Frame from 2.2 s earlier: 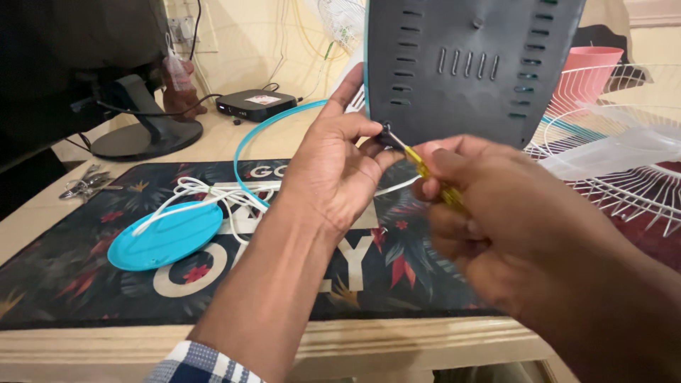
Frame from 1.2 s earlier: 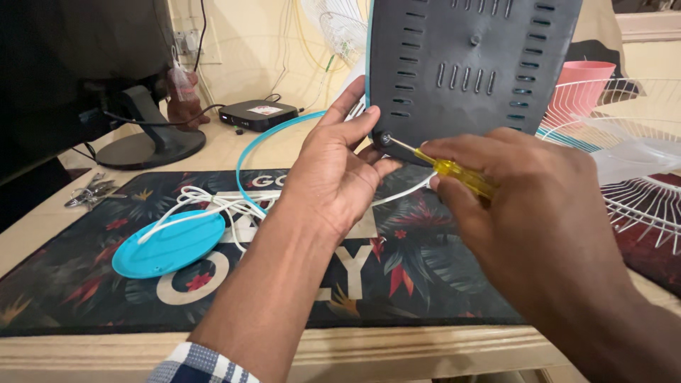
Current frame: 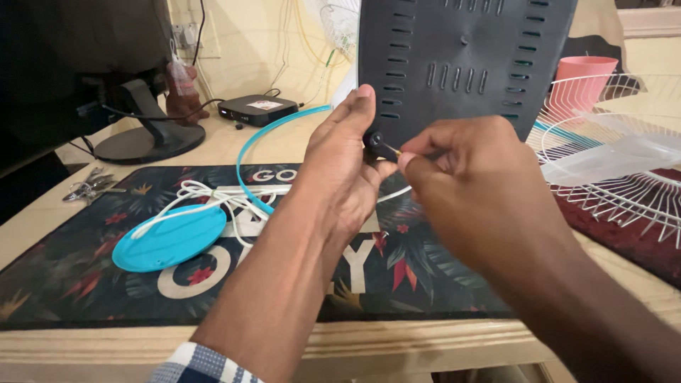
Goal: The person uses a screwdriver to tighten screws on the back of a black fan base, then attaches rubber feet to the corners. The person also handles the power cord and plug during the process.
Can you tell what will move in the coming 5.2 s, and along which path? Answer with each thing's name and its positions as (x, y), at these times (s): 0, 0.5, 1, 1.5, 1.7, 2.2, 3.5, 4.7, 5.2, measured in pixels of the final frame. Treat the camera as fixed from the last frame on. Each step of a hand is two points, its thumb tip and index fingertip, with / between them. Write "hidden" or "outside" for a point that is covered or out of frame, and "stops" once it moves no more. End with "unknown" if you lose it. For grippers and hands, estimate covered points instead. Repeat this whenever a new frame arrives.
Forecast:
teal table fan with black base: (460, 74) (457, 75) (458, 72) (457, 74) (455, 74) (457, 67) (461, 55) stops
yellow-handled screwdriver: (398, 154) (416, 187) (428, 165) (398, 156) (392, 157) (408, 169) (426, 130) (410, 124) (415, 130)
left hand: (365, 87)/(384, 87) (361, 89)/(376, 85) (362, 83)/(375, 82) (363, 92)/(376, 91) (362, 92)/(373, 88) (364, 87)/(373, 86) (363, 111)/(367, 70) (368, 111)/(367, 70) (368, 116)/(365, 72)
right hand: (411, 164)/(410, 168) (412, 170)/(411, 192) (414, 168)/(414, 144) (407, 161)/(405, 166) (405, 169)/(402, 172) (414, 158)/(407, 184) (447, 147)/(429, 114) (442, 155)/(425, 122) (431, 144)/(418, 126)

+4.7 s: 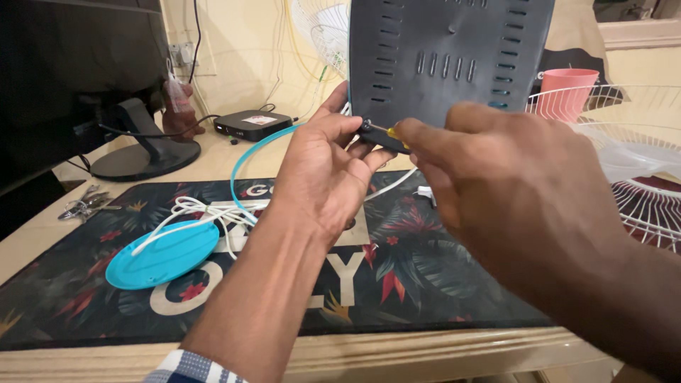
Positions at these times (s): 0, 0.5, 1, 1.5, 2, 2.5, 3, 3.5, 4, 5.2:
teal table fan with black base: (447, 66) (446, 68) (450, 64) (448, 65) (447, 68) (443, 74) (402, 112) (348, 126) (348, 126) (281, 127)
yellow-handled screwdriver: (396, 134) (401, 140) (422, 139) (393, 142) (388, 153) (390, 175) (583, 120) (502, 86) (476, 101) (372, 122)
left hand: (356, 122)/(355, 82) (357, 127)/(354, 84) (359, 125)/(356, 84) (360, 131)/(357, 87) (356, 135)/(353, 92) (347, 126)/(353, 97) (312, 131)/(328, 133) (213, 109)/(239, 116) (211, 87)/(249, 113) (132, 56)/(172, 80)
right hand: (428, 163)/(410, 131) (417, 153)/(405, 135) (424, 150)/(422, 138) (411, 146)/(418, 172) (397, 158)/(391, 162) (394, 167)/(392, 197) (559, 113)/(552, 124) (484, 106)/(488, 105) (451, 121)/(461, 95) (365, 133)/(362, 111)

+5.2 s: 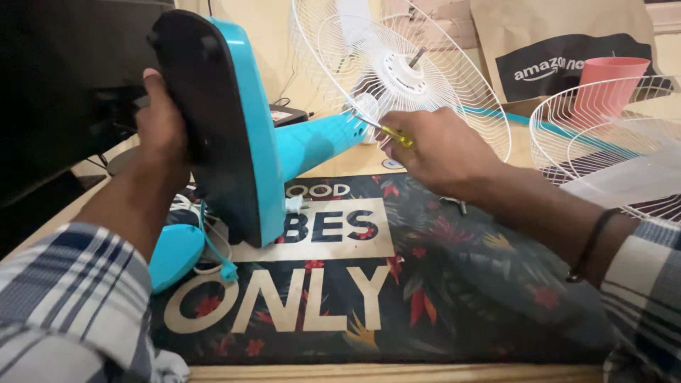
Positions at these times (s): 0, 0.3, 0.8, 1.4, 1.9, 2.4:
teal table fan with black base: (298, 138) (315, 141) stops
yellow-handled screwdriver: (396, 136) (436, 159) (478, 182) (475, 234) (482, 247) (482, 247)
left hand: (146, 68)/(188, 90) (114, 54)/(124, 60) (358, 151)/(352, 113) (379, 182)/(354, 154) (385, 240)/(387, 222) (409, 272)/(404, 264)
right hand: (389, 146)/(384, 122) (418, 174)/(421, 143) (452, 195)/(469, 161) (468, 255)/(458, 228) (559, 215)/(553, 192) (513, 261)/(503, 236)

